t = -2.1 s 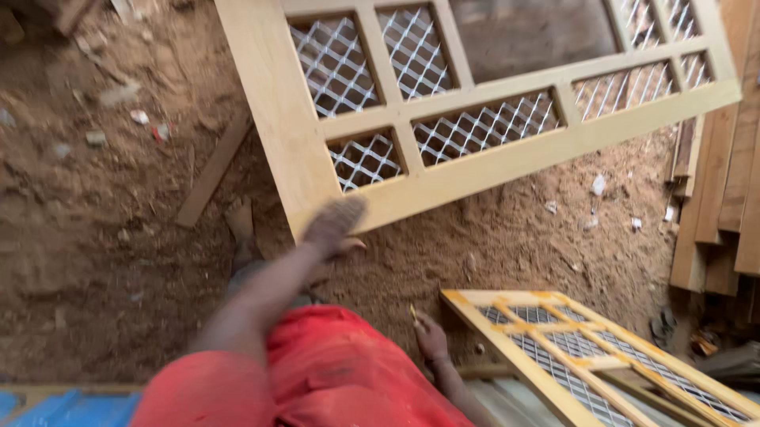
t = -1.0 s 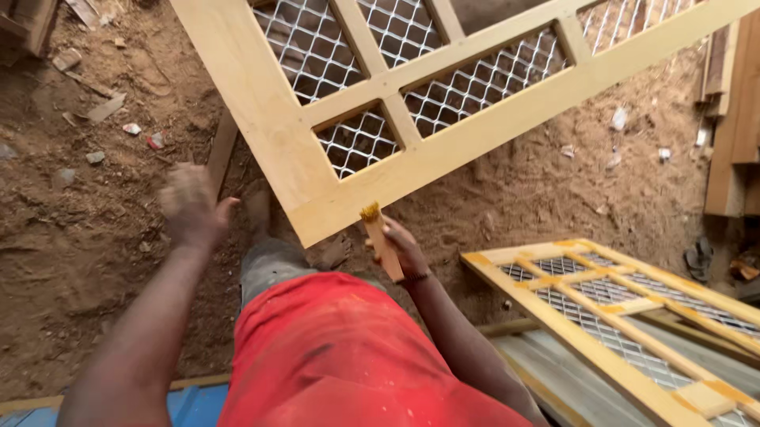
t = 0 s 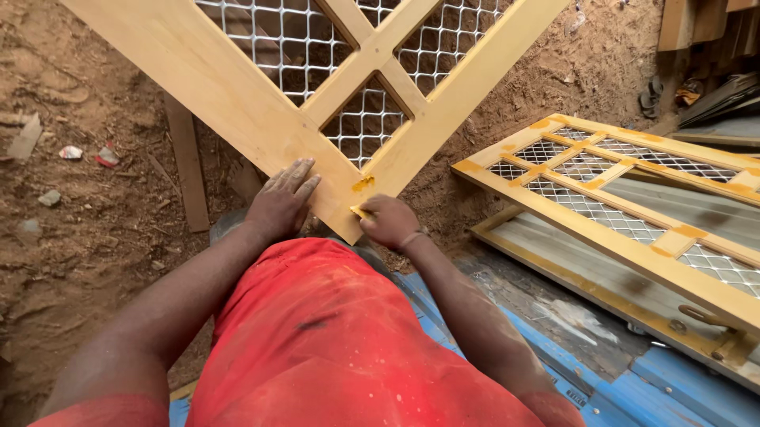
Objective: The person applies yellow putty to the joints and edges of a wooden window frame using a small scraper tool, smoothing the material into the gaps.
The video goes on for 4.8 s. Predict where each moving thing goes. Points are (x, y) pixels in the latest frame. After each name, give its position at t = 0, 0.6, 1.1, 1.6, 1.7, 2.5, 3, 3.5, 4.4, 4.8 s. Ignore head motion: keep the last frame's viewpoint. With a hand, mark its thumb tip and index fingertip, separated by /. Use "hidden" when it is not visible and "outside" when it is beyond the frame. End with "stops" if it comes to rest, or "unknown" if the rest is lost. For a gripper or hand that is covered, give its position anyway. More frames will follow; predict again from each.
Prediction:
small flat putty scraper: (361, 213) (366, 199) (354, 199) (344, 199) (344, 198) (368, 210) (374, 183) (342, 213) (367, 206) (370, 210)
left hand: (305, 206)/(314, 175) (302, 202)/(312, 174) (298, 197)/(310, 172) (294, 210)/(308, 167) (287, 203)/(310, 168) (284, 176)/(314, 156) (290, 173)/(320, 162) (292, 171)/(322, 161) (293, 173)/(322, 161) (285, 174)/(314, 155)
right hand: (366, 216)/(363, 204) (366, 215)/(366, 191) (358, 218)/(359, 199) (341, 224)/(349, 192) (340, 222)/(348, 191) (372, 222)/(377, 214) (371, 188)/(380, 179) (337, 217)/(345, 214) (364, 208)/(368, 212) (379, 217)/(370, 202)

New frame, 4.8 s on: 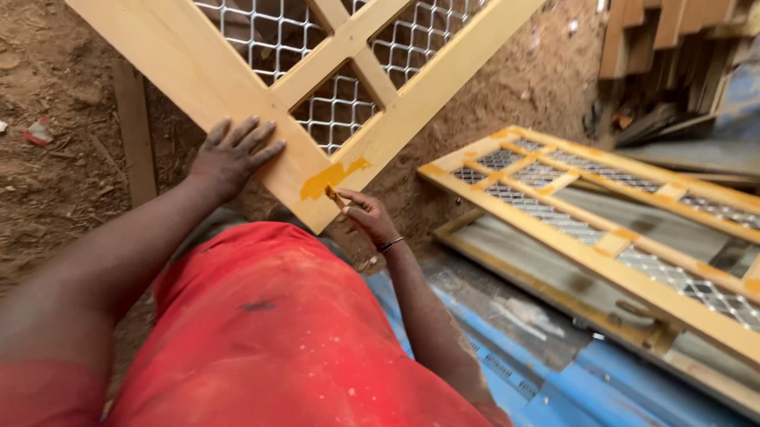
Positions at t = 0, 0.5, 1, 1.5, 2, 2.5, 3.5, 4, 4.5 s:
small flat putty scraper: (338, 202) (322, 192) (309, 176) (318, 191) (348, 223) (317, 202) (335, 233) (305, 219) (319, 198)
left hand: (251, 160)/(282, 142) (235, 196)/(225, 161) (259, 199)/(237, 194) (275, 206)/(277, 206) (278, 214)/(281, 211) (272, 212)/(273, 210) (281, 212)/(283, 210) (276, 208)/(277, 208) (276, 207)/(274, 212)
right hand: (346, 209)/(338, 193) (324, 203)/(320, 179) (315, 196)/(312, 168) (323, 208)/(321, 184) (350, 208)/(342, 194) (323, 219)/(325, 207) (346, 216)/(334, 204) (311, 238)/(307, 213) (313, 206)/(322, 201)

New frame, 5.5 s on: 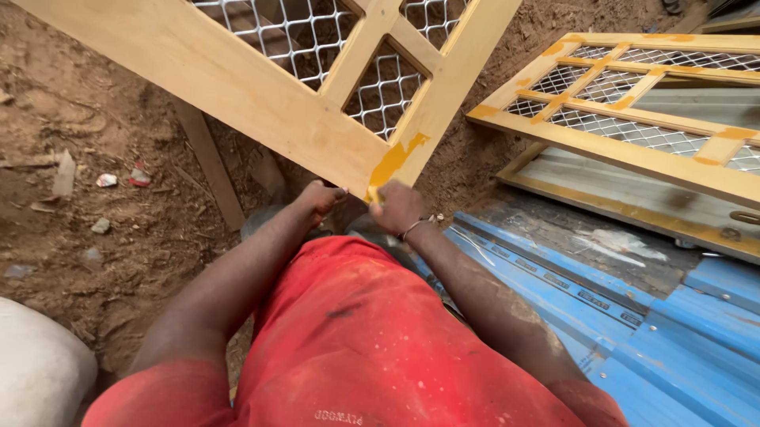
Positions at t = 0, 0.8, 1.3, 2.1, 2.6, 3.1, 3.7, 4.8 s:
small flat putty scraper: (376, 198) (376, 193) (376, 200) (465, 198) (454, 181) (427, 187) (429, 184) (426, 201)
left hand: (346, 189)/(346, 188) (340, 180)/(341, 179) (329, 178)/(328, 175) (353, 184)/(350, 187) (357, 201)/(351, 202) (367, 204)/(361, 204) (391, 199)/(384, 194) (385, 204)/(378, 193)
right hand: (373, 207)/(379, 200) (379, 198)/(380, 187) (381, 202)/(383, 198) (475, 180)/(453, 169) (459, 163)/(436, 158) (424, 172)/(407, 164) (440, 198)/(431, 182) (437, 217)/(426, 196)

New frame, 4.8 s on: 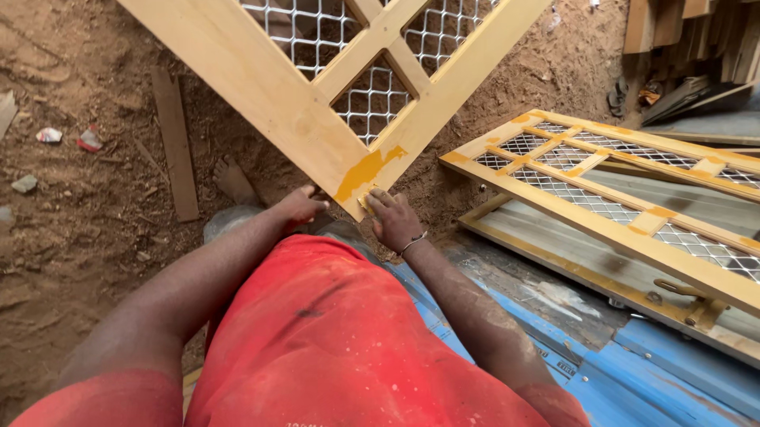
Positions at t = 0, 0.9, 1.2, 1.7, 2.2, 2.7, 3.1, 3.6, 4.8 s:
small flat putty scraper: (367, 203) (388, 206) (385, 185) (362, 161) (372, 164) (359, 172) (396, 202) (393, 233) (429, 231)
left hand: (327, 204)/(322, 193) (319, 197)/(311, 188) (297, 183)/(292, 179) (286, 172)/(282, 174) (290, 169)/(289, 170) (302, 178)/(301, 173) (350, 156)/(360, 151) (354, 151)/(362, 151) (226, 295)/(211, 285)
right hand: (375, 221)/(367, 197) (386, 187)/(372, 182) (394, 168)/(382, 154) (367, 174)/(367, 150) (373, 167)/(379, 161) (359, 175)/(364, 175) (394, 209)/(391, 201) (396, 240)/(393, 232) (441, 223)/(423, 213)

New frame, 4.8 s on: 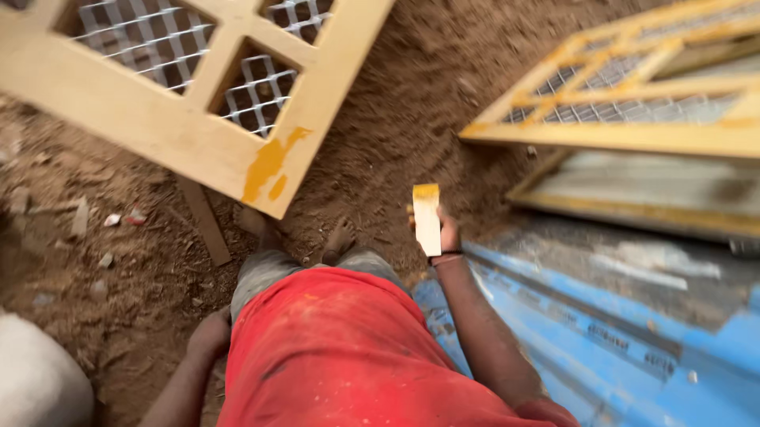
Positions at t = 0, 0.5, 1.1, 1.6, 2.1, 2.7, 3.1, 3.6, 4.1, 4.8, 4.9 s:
small flat putty scraper: (427, 219) (308, 199) (273, 179) (267, 168) (300, 157) (301, 196) (301, 199) (311, 199) (295, 179) (250, 187) (247, 189)
left hand: (244, 320)/(236, 313) (197, 271)/(197, 258) (213, 225)/(218, 215) (247, 221)/(246, 215) (247, 218)/(251, 205) (240, 224)/(243, 216) (210, 213)/(214, 196) (108, 190)/(52, 175) (201, 202)/(162, 180) (141, 175)/(97, 140) (134, 174)/(90, 137)
right hand: (438, 208)/(417, 201) (307, 182)/(301, 164) (270, 190)/(267, 165) (273, 186)/(268, 162) (294, 163)/(307, 157) (299, 200)/(312, 197) (299, 201)/(300, 197) (299, 182)/(296, 175) (285, 158)/(281, 150) (236, 169)/(239, 159) (237, 167)/(239, 159)

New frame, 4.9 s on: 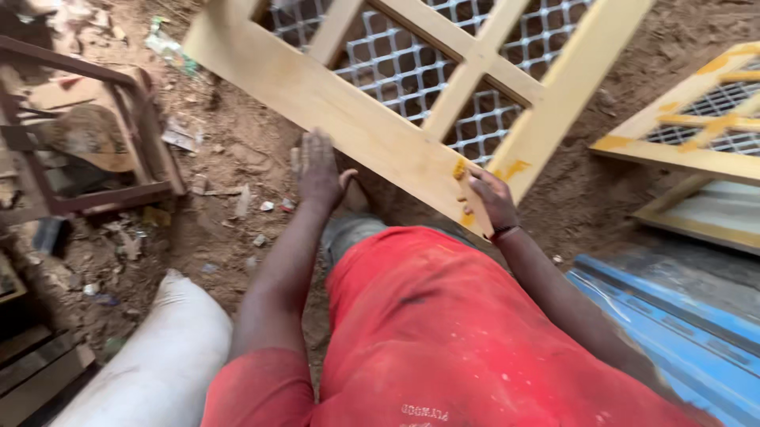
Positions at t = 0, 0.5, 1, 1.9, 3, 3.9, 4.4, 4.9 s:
small flat putty scraper: (474, 200) (446, 209) (439, 193) (433, 174) (423, 182) (434, 183) (429, 170) (431, 183)
left hand: (360, 170)/(331, 133) (367, 186)/(367, 142) (371, 170)/(371, 126) (353, 137)/(384, 123) (353, 141)/(380, 127) (353, 137)/(380, 123) stops
right hand: (474, 180)/(464, 170) (448, 190)/(442, 179) (450, 178)/(439, 165) (424, 177)/(434, 174) (422, 174)/(430, 175) (433, 170)/(443, 172) (421, 177)/(436, 162) (431, 171)/(438, 173)

